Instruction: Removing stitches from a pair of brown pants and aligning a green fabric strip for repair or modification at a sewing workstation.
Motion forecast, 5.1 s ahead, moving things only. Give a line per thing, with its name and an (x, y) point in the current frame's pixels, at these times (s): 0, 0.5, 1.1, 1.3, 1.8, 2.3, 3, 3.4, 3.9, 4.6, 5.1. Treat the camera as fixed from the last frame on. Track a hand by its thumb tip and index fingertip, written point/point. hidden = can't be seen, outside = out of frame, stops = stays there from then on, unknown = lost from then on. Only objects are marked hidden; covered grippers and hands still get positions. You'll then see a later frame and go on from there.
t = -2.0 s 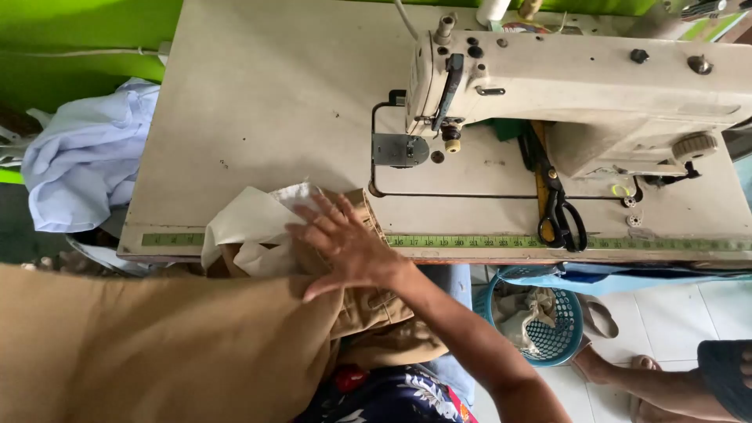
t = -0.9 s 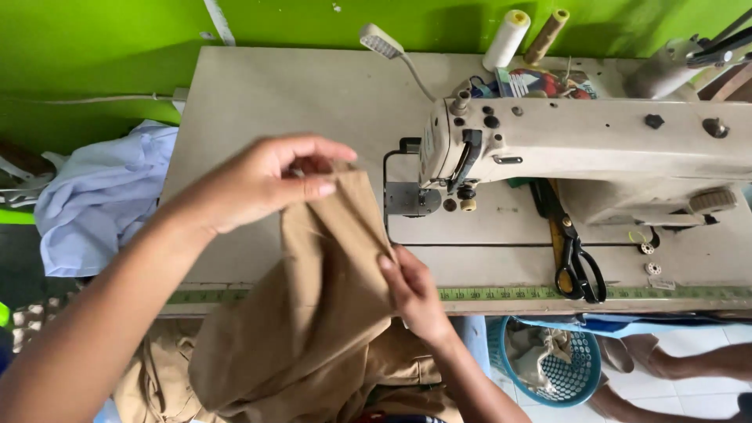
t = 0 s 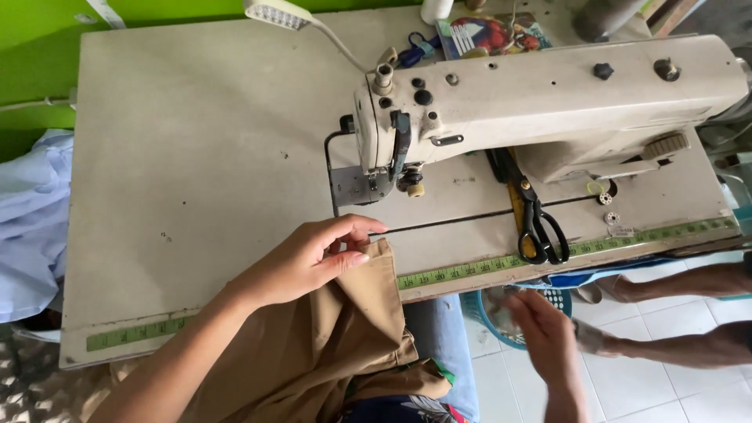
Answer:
brown pants: (311, 347) (298, 366) (265, 359) (280, 353) (279, 358) (299, 351) (302, 354) (321, 350) (331, 333) (288, 363) (264, 357)
razor blade: (620, 233) (620, 233) (620, 233) (620, 233) (620, 233) (620, 233) (620, 233) (620, 233) (620, 233) (621, 229) (445, 289)
left hand: (363, 257)/(385, 230) (344, 282)/(368, 251) (295, 277)/(284, 275) (290, 265)/(287, 262) (367, 268)/(372, 259) (375, 266)/(374, 269) (372, 266)/(365, 277) (377, 271)/(383, 258) (342, 266)/(351, 251) (301, 282)/(308, 270) (336, 304)/(337, 268)
right hand: (510, 304)/(502, 311) (366, 290)/(373, 275) (379, 250)/(374, 256) (394, 241)/(385, 245) (378, 264)/(368, 258) (388, 270)/(383, 269) (376, 292)/(391, 302) (418, 270)/(414, 262) (512, 247)/(506, 236) (617, 239)/(626, 228) (455, 293)/(443, 290)

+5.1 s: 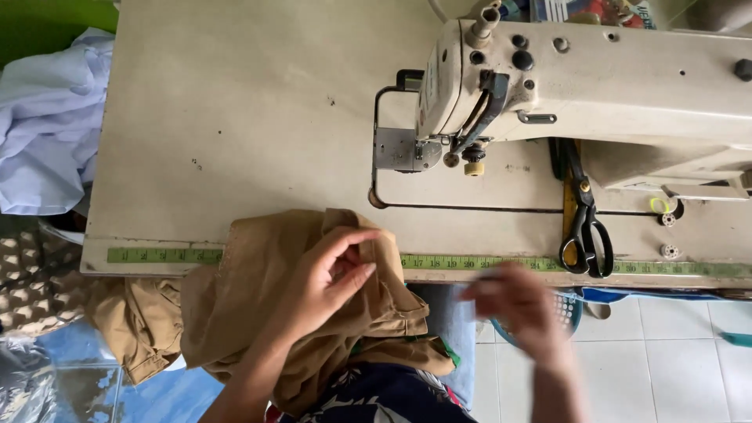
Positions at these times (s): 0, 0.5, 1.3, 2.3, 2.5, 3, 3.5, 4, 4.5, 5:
brown pants: (288, 311) (267, 307) (273, 301) (280, 303) (290, 309) (296, 320) (303, 313) (313, 313) (310, 310) (315, 303)
razor blade: (484, 280) (392, 256) (386, 254) (490, 226) stops
left hand: (370, 272)/(378, 236) (372, 271)/(379, 228) (375, 279)/(381, 225) (376, 265)/(370, 201) (374, 265)/(369, 210) (326, 260)/(344, 245) (394, 223)/(393, 217) (407, 222)/(406, 223) (410, 218)/(412, 220) (406, 202)/(406, 203)
right hand: (497, 287)/(482, 281) (383, 258)/(380, 269) (378, 263)/(379, 273) (410, 270)/(418, 264) (406, 270)/(412, 268) (438, 222)/(430, 219) (403, 236)/(415, 211) (412, 232)/(422, 228) (432, 213)/(425, 221) (596, 291)/(598, 296)

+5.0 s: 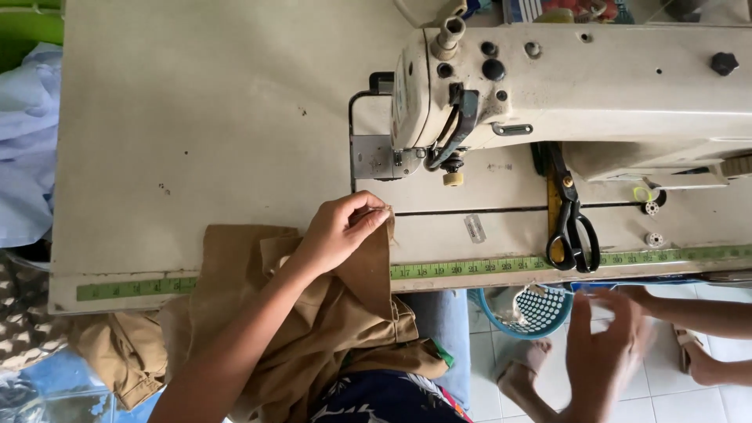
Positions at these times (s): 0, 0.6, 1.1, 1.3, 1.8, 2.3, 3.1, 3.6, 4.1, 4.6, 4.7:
brown pants: (300, 329) (258, 342) (287, 315) (308, 305) (316, 310) (316, 312) (315, 287) (339, 258) (361, 232) (362, 232) (350, 229)
green fabric strip: hidden hidden hidden hidden hidden hidden hidden hidden hidden (501, 46) (513, 14)
left hand: (387, 215)/(387, 215) (202, 276)/(207, 267) (322, 170)/(330, 159) (408, 187)/(401, 186) (412, 182)/(411, 179) (410, 182)/(405, 174) (393, 142)/(388, 133) (390, 98)/(391, 85) (480, 24)/(481, 9) (490, 19)/(494, 17) outside
right hand: (586, 291)/(589, 295) (260, 325)/(250, 303) (345, 251)/(344, 252) (403, 262)/(415, 246) (414, 196)/(418, 189) (413, 207)/(411, 194) (402, 174)/(411, 157) (416, 191)/(425, 169) (422, 183)/(431, 179) (419, 182)/(427, 175) (420, 180)/(425, 177)

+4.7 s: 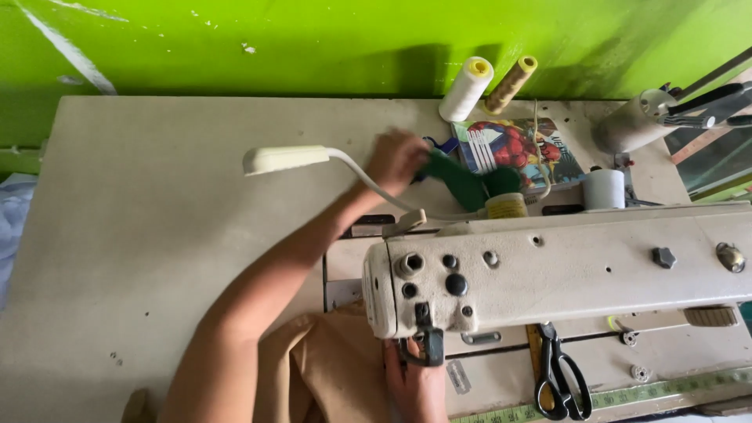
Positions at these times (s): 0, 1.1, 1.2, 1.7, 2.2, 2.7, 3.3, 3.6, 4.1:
brown pants: (323, 370) outside stops
green fabric strip: (464, 184) outside outside outside outside outside outside outside outside
left hand: (424, 156)/(423, 158) outside/(157, 418) (198, 361)/(171, 340) (268, 416)/(253, 398) outside/(240, 416) outside/(262, 408) (266, 401)/(261, 392) outside/(258, 394) outside
right hand: (390, 343)/(395, 337) outside outside outside outside/(400, 401) outside outside outside outside

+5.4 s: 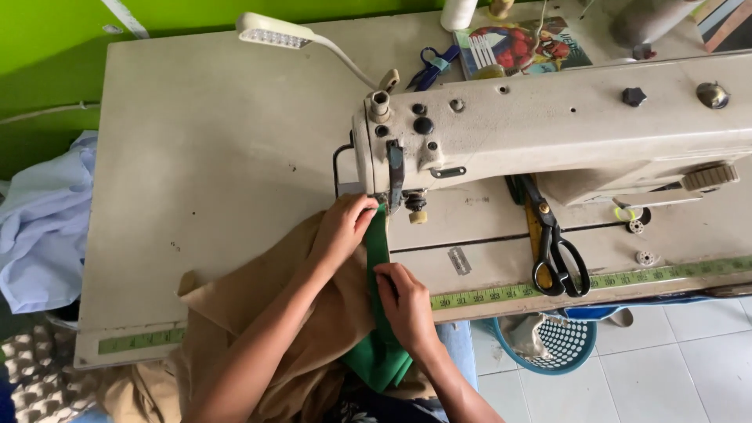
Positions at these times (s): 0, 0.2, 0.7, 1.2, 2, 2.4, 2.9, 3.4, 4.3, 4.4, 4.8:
brown pants: (288, 329) (289, 323) (285, 325) (286, 326) (289, 320) (293, 322) (296, 317) (295, 314) (296, 319) (296, 315) (282, 328)
green fabric strip: (380, 305) (379, 300) (376, 297) (378, 303) (388, 299) (383, 298) (377, 295) (380, 290) (381, 290) (382, 290) (379, 300)
left hand: (373, 211)/(374, 209) (371, 218)/(374, 213) (367, 209)/(364, 210) (371, 209)/(367, 210) (372, 231)/(379, 218) (371, 249)/(375, 226) (367, 240)/(372, 219) (365, 235)/(372, 215) (365, 237)/(375, 221) (365, 238)/(375, 220) (359, 242)/(369, 226)
right hand: (382, 279)/(376, 272) (383, 289)/(378, 284) (380, 285)/(374, 274) (381, 286)/(375, 273) (395, 231)/(378, 220) (389, 218)/(390, 210) (414, 224)/(416, 210) (500, 241)/(491, 232) (613, 217)/(630, 202) (603, 219)/(622, 203) (392, 305)/(395, 289)

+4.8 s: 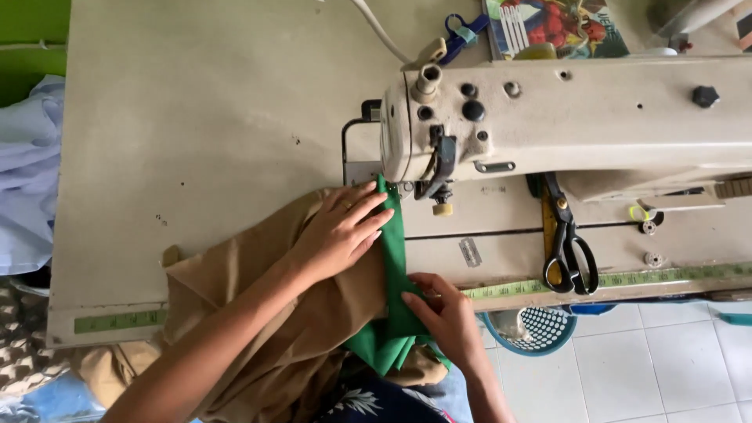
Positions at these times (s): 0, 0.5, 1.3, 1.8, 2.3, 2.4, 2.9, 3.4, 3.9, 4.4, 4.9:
brown pants: (282, 311) (276, 326) (278, 326) (297, 318) (290, 315) (291, 316) (297, 314) (301, 305) (291, 298) (298, 292) (293, 284)
green fabric strip: (396, 294) (397, 312) (399, 295) (390, 279) (389, 274) (389, 275) (400, 270) (400, 264) (396, 255) (393, 248) (390, 240)
left hand: (378, 231)/(390, 214) (393, 286)/(386, 244) (386, 311)/(378, 257) (351, 251)/(379, 244) (358, 245)/(380, 242) (361, 248)/(382, 246) (392, 254)/(404, 258) (387, 249)/(398, 253) (392, 283)/(402, 269) (380, 267)/(399, 236) (378, 256)/(395, 231)
right hand: (409, 299)/(411, 282) (390, 353)/(385, 337) (401, 297)/(401, 314) (427, 269)/(415, 250) (404, 249)/(408, 247) (406, 257)/(419, 238) (408, 292)/(403, 278) (409, 289)/(402, 278) (404, 266)/(399, 242) (394, 283)/(394, 252) (393, 272)/(392, 246)

